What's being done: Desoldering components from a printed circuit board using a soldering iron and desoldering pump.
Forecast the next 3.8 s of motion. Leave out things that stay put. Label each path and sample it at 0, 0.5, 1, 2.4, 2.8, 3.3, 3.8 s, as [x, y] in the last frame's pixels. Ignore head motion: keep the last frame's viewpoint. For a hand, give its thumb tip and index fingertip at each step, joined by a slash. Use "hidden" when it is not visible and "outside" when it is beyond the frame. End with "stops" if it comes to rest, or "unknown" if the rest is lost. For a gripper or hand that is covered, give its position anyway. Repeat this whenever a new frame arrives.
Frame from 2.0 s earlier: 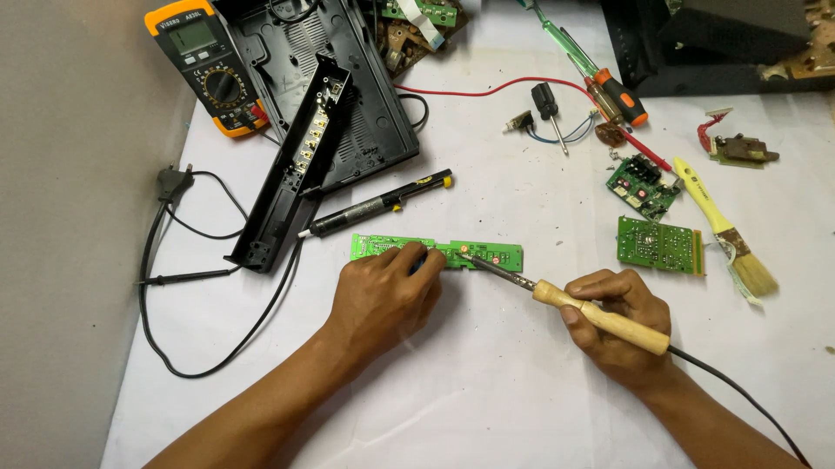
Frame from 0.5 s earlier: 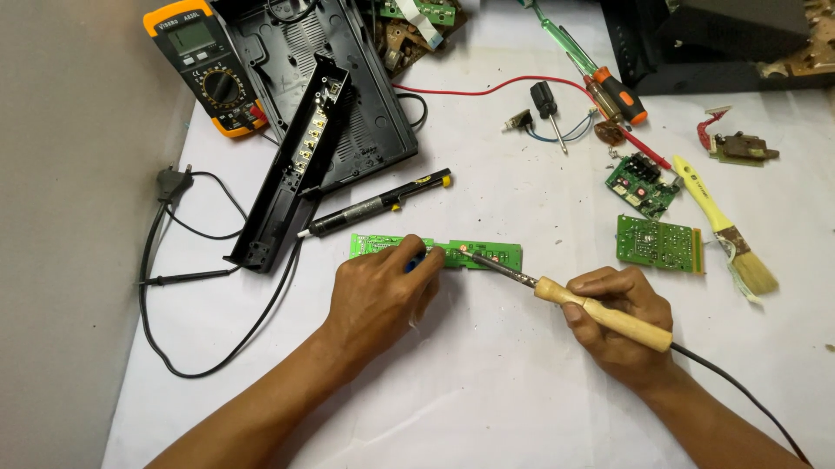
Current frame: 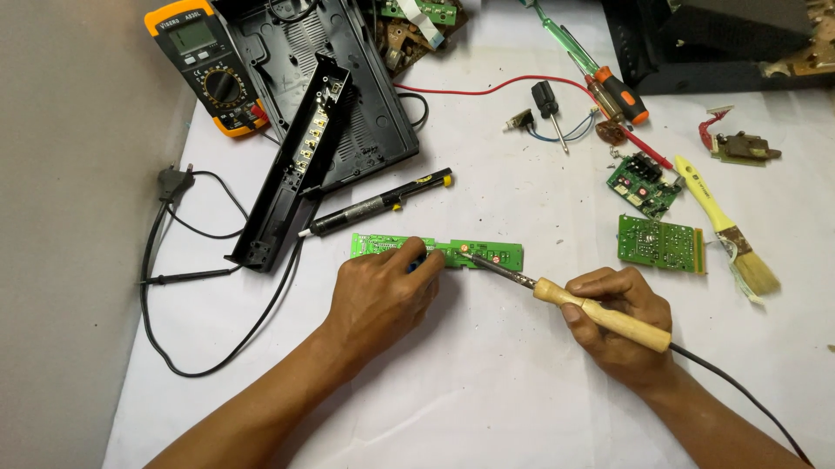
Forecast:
wooden-handled soldering iron: [565, 300] [565, 300] [565, 300] [588, 282] [586, 282] [612, 268] [595, 275]
blue solder wire spool: [415, 263] [416, 263] [418, 263] hidden [385, 240] hidden hidden
left hand: [420, 266]/[430, 267] [424, 267]/[430, 267] [426, 265]/[430, 267] [415, 236]/[413, 234] [411, 237]/[408, 244] [404, 241]/[394, 249] [414, 240]/[418, 239]
right hand: [567, 308]/[582, 293] [567, 310]/[583, 292] [569, 310]/[583, 292] [600, 287]/[614, 279] [598, 289]/[612, 279] [628, 272]/[639, 267] [611, 282]/[623, 273]

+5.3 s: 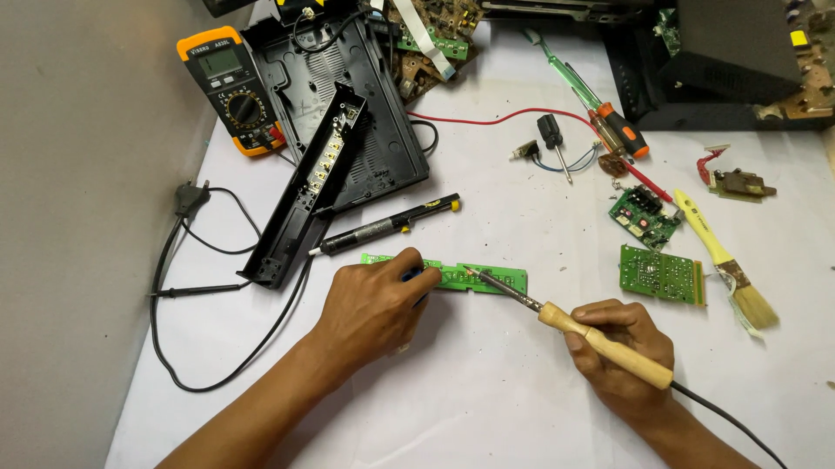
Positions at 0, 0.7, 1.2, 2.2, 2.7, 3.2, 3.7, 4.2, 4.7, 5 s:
right hand: [572, 339]/[586, 319] [559, 347]/[573, 326] [559, 348]/[573, 329] [558, 346]/[572, 327] [557, 346]/[572, 327] [560, 347]/[574, 327] [562, 347]/[576, 326] [557, 347]/[572, 325] stops

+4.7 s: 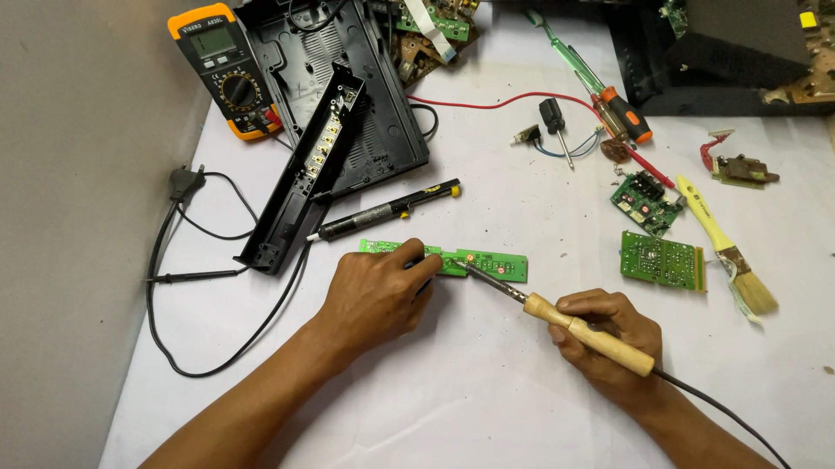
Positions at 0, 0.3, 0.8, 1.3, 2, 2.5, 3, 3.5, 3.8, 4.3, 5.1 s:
wooden-handled soldering iron: [555, 315] [552, 315] [552, 315] [552, 316] [552, 316] [551, 316] [552, 316] [569, 302] [585, 291] [623, 261] [631, 262]
blue solder wire spool: hidden hidden hidden hidden hidden hidden hidden hidden hidden [485, 366] [469, 379]
left hand: [422, 277]/[423, 271] [424, 277]/[424, 272] [423, 278]/[427, 271] [424, 278]/[426, 273] [424, 279]/[427, 272] [425, 276]/[428, 271] [423, 276]/[424, 272] [424, 274]/[423, 268] [428, 257]/[421, 267] [497, 365]/[491, 371] [410, 281]/[410, 239]
right hand: [556, 334]/[570, 311] [554, 333]/[567, 310] [555, 334]/[567, 311] [554, 332]/[566, 312] [553, 333]/[566, 310] [553, 334]/[565, 311] [554, 334]/[566, 311] [575, 319]/[589, 298] [595, 301]/[606, 288] [652, 265]/[648, 263] [658, 267]/[651, 262]

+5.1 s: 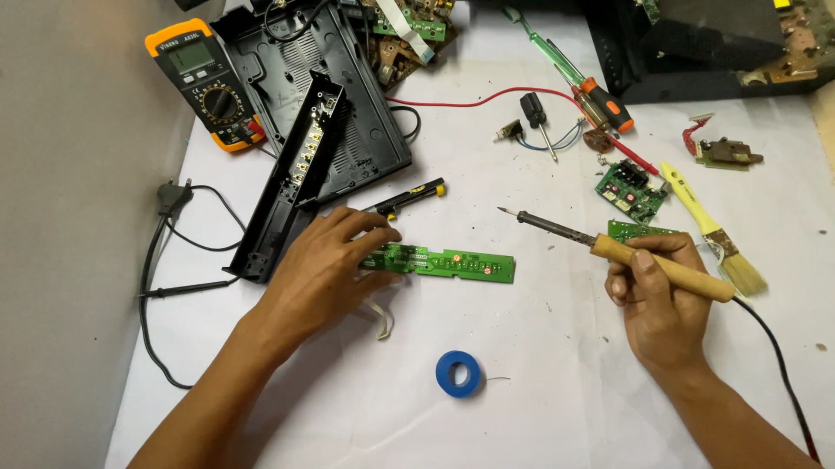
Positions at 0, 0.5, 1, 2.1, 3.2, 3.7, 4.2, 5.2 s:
wooden-handled soldering iron: [616, 251] [629, 244] [679, 224] [673, 225] [655, 228] [655, 231] [675, 224] [707, 217]
long green circuit board with ribbon cable: [433, 262] [435, 249] [472, 245] [475, 252] [466, 257] [468, 257] [462, 258] [478, 253]
left hand: [398, 282]/[396, 241] [384, 270]/[387, 236] [414, 260]/[411, 235] [430, 274]/[426, 240] [429, 271]/[429, 238] [401, 247]/[410, 228] [365, 229]/[385, 220] [403, 244]/[407, 230]
right hand: [642, 255]/[636, 250] [660, 244]/[653, 243] [719, 226]/[696, 231] [712, 227]/[692, 229] [674, 229]/[676, 229] [691, 223]/[672, 233] [719, 217]/[691, 224] [762, 214]/[724, 218]

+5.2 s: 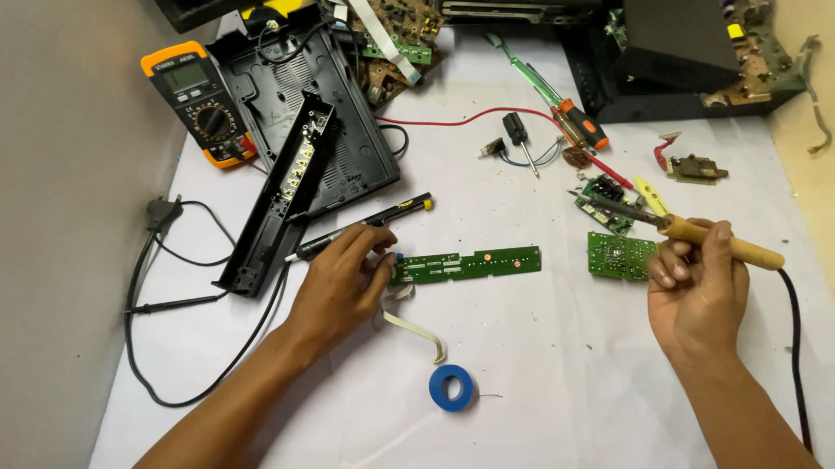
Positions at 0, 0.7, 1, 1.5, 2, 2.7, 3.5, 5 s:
wooden-handled soldering iron: [677, 228] [696, 226] [695, 227] [684, 227] [623, 292] [586, 316] [581, 302] [588, 225]
blue solder wire spool: [450, 387] [453, 384] [461, 382] [417, 311] [471, 372] [468, 375] [460, 376] [372, 247]
left hand: [390, 258]/[394, 244] [471, 407]/[464, 373] [472, 396]/[486, 379] [431, 320]/[443, 295] [491, 383]/[496, 357] [503, 391]/[493, 362] [478, 379]/[496, 356] [395, 250]/[394, 239]
right hand: [726, 224]/[693, 228] [743, 221]/[707, 232] [741, 222]/[707, 230] [733, 224]/[702, 226] [573, 354]/[610, 327] [539, 367]/[578, 361] [544, 358]/[575, 342] [612, 222]/[604, 221]

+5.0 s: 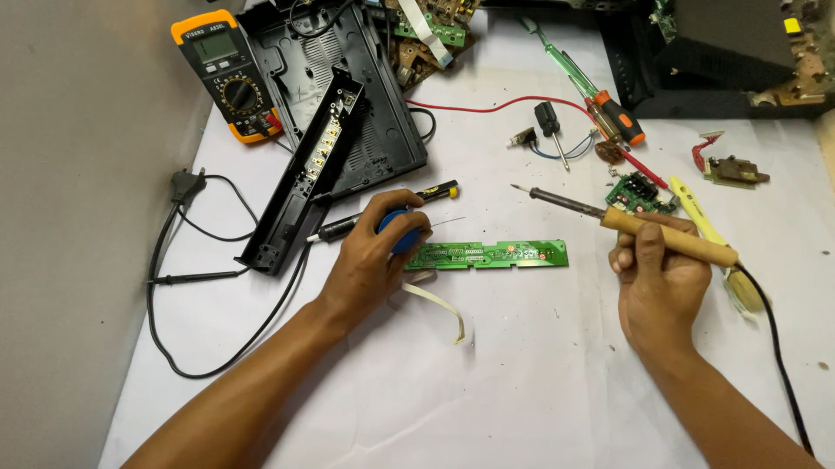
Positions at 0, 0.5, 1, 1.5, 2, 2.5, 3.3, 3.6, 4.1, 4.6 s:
wooden-handled soldering iron: [624, 223] [600, 254] [596, 247] [589, 255] [595, 251] [601, 253] [595, 270] [580, 278] [574, 283] [580, 278]
long green circuit board with ribbon cable: [485, 255] [485, 255] [483, 254] [484, 255] [496, 257] [506, 258] stops
blue solder wire spool: [399, 231] [398, 234] [384, 224] [380, 227] [398, 243] [394, 237] [399, 247] stops
left hand: [422, 235]/[424, 224] [425, 237]/[428, 227] [410, 221]/[412, 217] [405, 228]/[407, 224] [420, 247]/[422, 238] [421, 237]/[421, 234] [424, 251]/[426, 247] [425, 256]/[429, 253] stops
right hand: [650, 221]/[640, 220] [622, 254]/[626, 249] [623, 245]/[614, 243] [611, 255]/[608, 251] [619, 251]/[616, 247] [632, 249]/[622, 249] [616, 263]/[616, 262] [597, 274]/[600, 272] [588, 281]/[592, 277] [597, 275]/[599, 272]

